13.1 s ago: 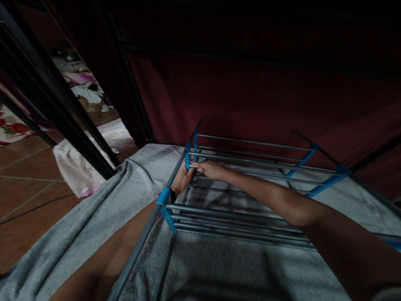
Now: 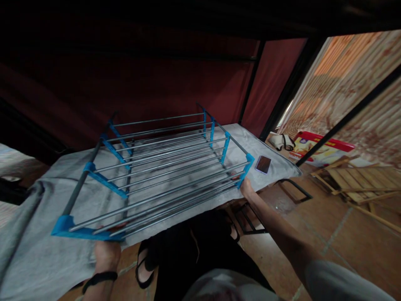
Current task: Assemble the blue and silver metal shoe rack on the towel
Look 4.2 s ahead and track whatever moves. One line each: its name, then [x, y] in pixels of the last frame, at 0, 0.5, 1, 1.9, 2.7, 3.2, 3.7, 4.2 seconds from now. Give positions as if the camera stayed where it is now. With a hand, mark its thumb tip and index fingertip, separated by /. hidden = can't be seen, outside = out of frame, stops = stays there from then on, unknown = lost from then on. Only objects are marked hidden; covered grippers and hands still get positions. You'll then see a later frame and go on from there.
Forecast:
right hand: [240, 174]/[234, 176] [240, 174]/[236, 177] [241, 169]/[238, 172] [240, 151]/[237, 151] [227, 134]/[225, 135] [222, 136]/[221, 137] [222, 135]/[220, 137] [226, 139]/[225, 139]

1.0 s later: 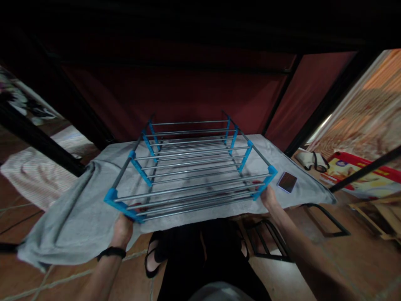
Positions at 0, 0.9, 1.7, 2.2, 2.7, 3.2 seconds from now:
left hand: [133, 207]/[137, 207] [119, 176]/[130, 178] [132, 151]/[135, 153] [136, 153]/[139, 154] [136, 154]/[137, 157] unknown
right hand: [262, 181]/[258, 184] [263, 162]/[259, 162] [251, 143]/[249, 144] [245, 144]/[243, 145] [245, 143]/[243, 144] [250, 147]/[248, 147]

